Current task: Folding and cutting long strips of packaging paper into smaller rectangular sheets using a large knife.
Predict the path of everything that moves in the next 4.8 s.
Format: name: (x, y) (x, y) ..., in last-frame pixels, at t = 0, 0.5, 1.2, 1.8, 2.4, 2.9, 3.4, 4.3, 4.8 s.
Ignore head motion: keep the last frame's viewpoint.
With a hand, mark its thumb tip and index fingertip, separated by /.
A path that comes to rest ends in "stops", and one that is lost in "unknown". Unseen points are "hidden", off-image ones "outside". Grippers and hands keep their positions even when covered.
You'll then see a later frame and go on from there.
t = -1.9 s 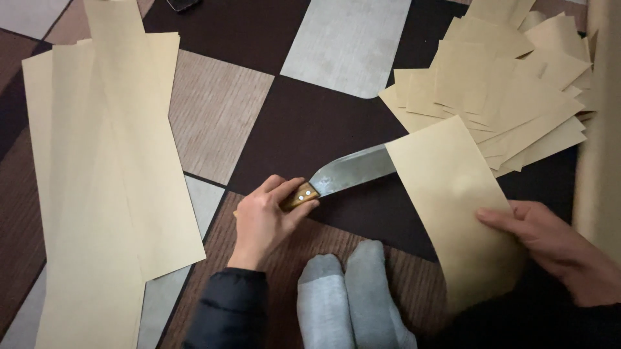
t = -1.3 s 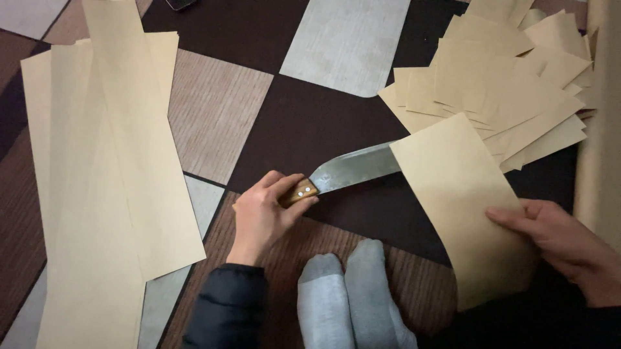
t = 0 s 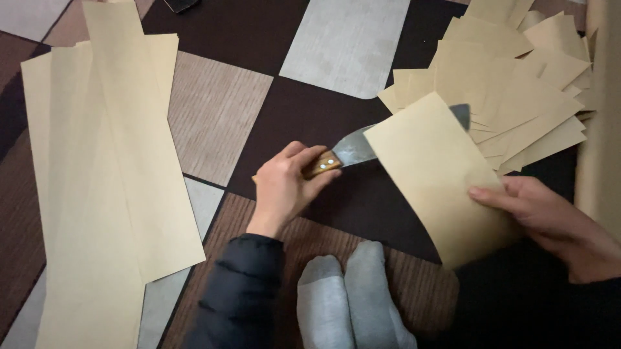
large knife with wooden handle: (357, 148) (369, 157) (363, 160) (341, 158) (354, 156) (382, 167) (349, 160) (354, 157) (354, 155)
tan packaging paper strip: (439, 179) (438, 183) (450, 191) (465, 196) (457, 197) (426, 199) (461, 205) (458, 203) (447, 204)
left hand: (334, 172)/(322, 149) (346, 181)/(336, 157) (336, 184)/(325, 161) (316, 184)/(303, 162) (327, 182)/(315, 159) (356, 189)/(342, 167) (321, 185)/(309, 164) (328, 184)/(315, 162) (328, 180)/(314, 156)
right hand: (477, 193)/(471, 207) (476, 197)/(481, 214) (487, 203)/(484, 217) (502, 209)/(494, 221) (491, 212)/(483, 223) (466, 214)/(457, 228) (497, 216)/(485, 228) (493, 219)/(483, 232) (486, 219)/(478, 233)

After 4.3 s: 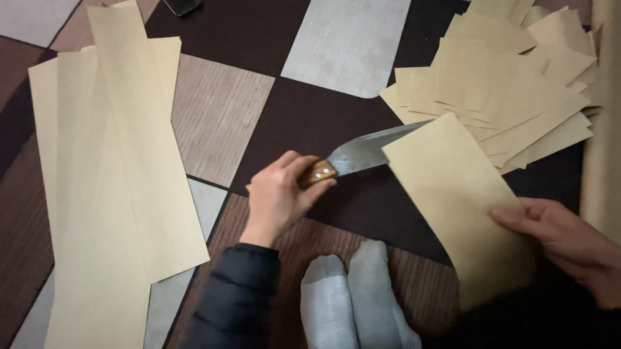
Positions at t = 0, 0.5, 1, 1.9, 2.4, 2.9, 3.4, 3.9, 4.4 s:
large knife with wooden handle: (354, 155) (354, 153) (383, 169) (381, 171) (305, 142) (262, 160) stops
tan packaging paper strip: (461, 202) (450, 202) (430, 199) (431, 209) (454, 217) (456, 217) (433, 217) (414, 221) (384, 178)
tan packaging paper strip: hidden hidden hidden hidden hidden hidden hidden (457, 187) (468, 215)
left hand: (329, 183)/(316, 160) (329, 179)/(315, 155) (355, 187)/(342, 167) (353, 191)/(340, 169) (287, 176)/(269, 161) (257, 186)/(238, 181) (370, 196)/(364, 184) (345, 175)/(350, 196) (342, 174)/(349, 170)
right hand: (497, 217)/(486, 231) (490, 218)/(482, 231) (472, 215)/(460, 230) (470, 226)/(465, 238) (488, 227)/(484, 240) (491, 232)/(481, 237) (460, 221)/(455, 225) (487, 210)/(475, 216) (450, 218)/(474, 163)

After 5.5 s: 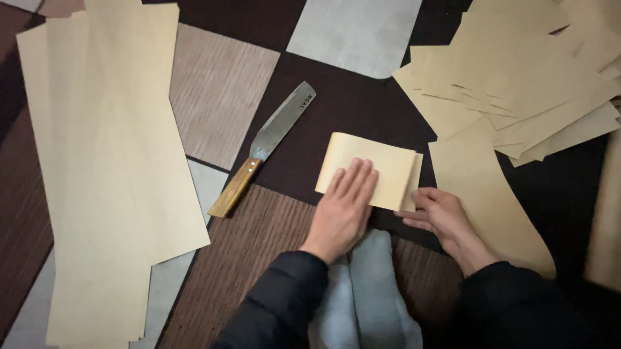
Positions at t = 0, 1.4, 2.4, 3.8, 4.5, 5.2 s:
tan packaging paper strip: (370, 173) (370, 177) (372, 178) (375, 181) (396, 170) (406, 193)
left hand: (366, 201)/(374, 168) (333, 182)/(336, 152) (332, 172)/(340, 155) (333, 200)/(343, 155) (339, 153)/(341, 150) (307, 163)/(298, 149)
right hand: (415, 192)/(413, 194) (405, 191)/(401, 197) (408, 193)/(405, 200) (414, 195)/(410, 201) (439, 195)/(427, 205) (430, 222)/(424, 224)

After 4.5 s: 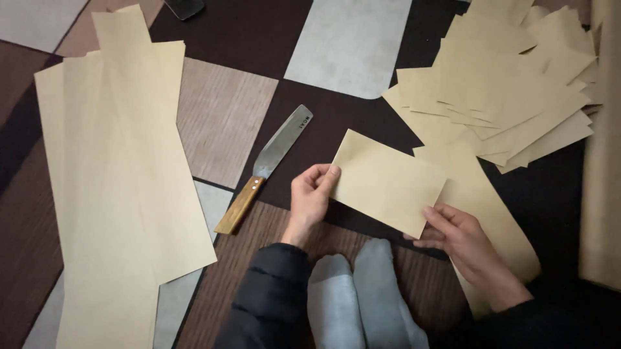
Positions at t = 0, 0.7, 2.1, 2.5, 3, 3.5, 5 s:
large knife with wooden handle: (266, 164) (266, 164) (325, 191) (322, 192) (351, 195) (344, 186) (345, 191)
tan packaging paper strip: (388, 184) (399, 206) (464, 177) (462, 178) (405, 199) (408, 199) (411, 202)
left hand: (334, 171)/(336, 168) (304, 181)/(295, 168) (310, 219)/(296, 200) (308, 219)/(296, 200) (340, 215)/(329, 196) (335, 207)/(322, 188) (329, 211)/(319, 189)
right hand: (430, 207)/(420, 217) (423, 232)/(418, 236) (491, 204)/(464, 197) (487, 205)/(463, 200) (433, 226)/(421, 224) (433, 227)/(425, 228) (440, 227)/(432, 230)

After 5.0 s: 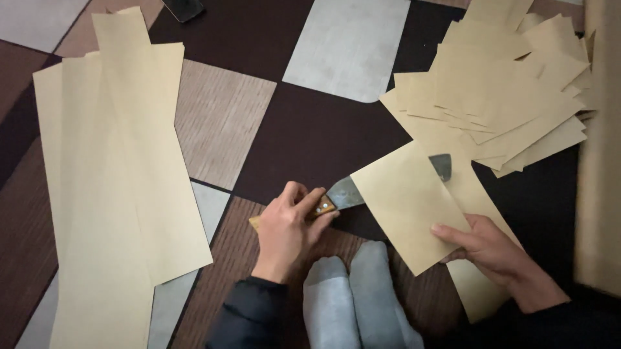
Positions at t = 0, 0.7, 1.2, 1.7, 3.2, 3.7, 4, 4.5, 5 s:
large knife with wooden handle: (347, 192) (349, 193) (339, 196) (327, 188) (356, 201) (342, 191) (366, 207) (350, 190) (342, 174)
tan packaging paper strip: (412, 207) (412, 207) (428, 207) (451, 199) (414, 209) (424, 217) (410, 212) (418, 207) (418, 205)
left hand: (331, 215)/(321, 193) (335, 214)/(326, 192) (321, 215)/(311, 194) (310, 208)/(297, 185) (341, 217)/(332, 193) (325, 214)/(316, 190) (348, 221)/(342, 197) (334, 211)/(324, 187) (327, 195)/(317, 170)
right hand: (441, 231)/(433, 234) (440, 233)/(433, 236) (456, 231)/(447, 234) (478, 229)/(468, 234) (445, 233)/(436, 236) (452, 240)/(444, 244) (441, 236)/(432, 238) (449, 232)/(439, 233) (450, 229)/(441, 234)

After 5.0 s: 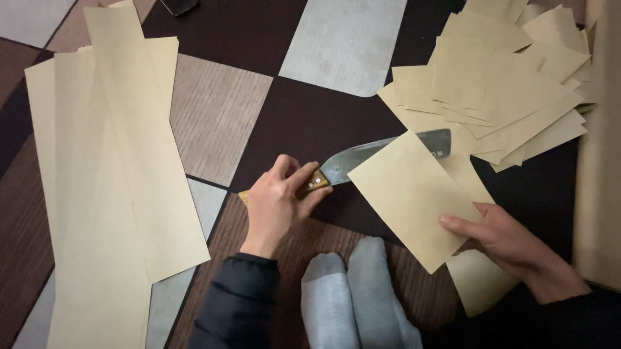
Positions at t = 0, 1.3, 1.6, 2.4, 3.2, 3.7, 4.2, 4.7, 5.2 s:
large knife with wooden handle: (340, 169) (337, 169) (304, 128) (273, 148) stops
tan packaging paper strip: (416, 200) (430, 191) (435, 183) (439, 180) (465, 88) stops
tan packaging paper strip: (472, 206) (472, 206) (472, 206) (472, 206) (472, 206) (428, 224) (357, 184) (369, 193) (375, 193)
left hand: (325, 190)/(315, 165) (316, 187)/(311, 166) (293, 151)/(284, 142) (312, 174)/(302, 152) (329, 189)/(324, 170) (349, 175)/(362, 186) (289, 167)/(294, 160) (375, 222)/(383, 190) (368, 208)/(367, 182)
right hand: (448, 224)/(439, 229) (459, 218)/(447, 219) (466, 212)/(452, 215) (469, 201)/(457, 205) (496, 205)/(504, 212) (445, 228)/(433, 226) (433, 216)/(424, 221) (413, 193)/(405, 198) (400, 200)/(402, 200)

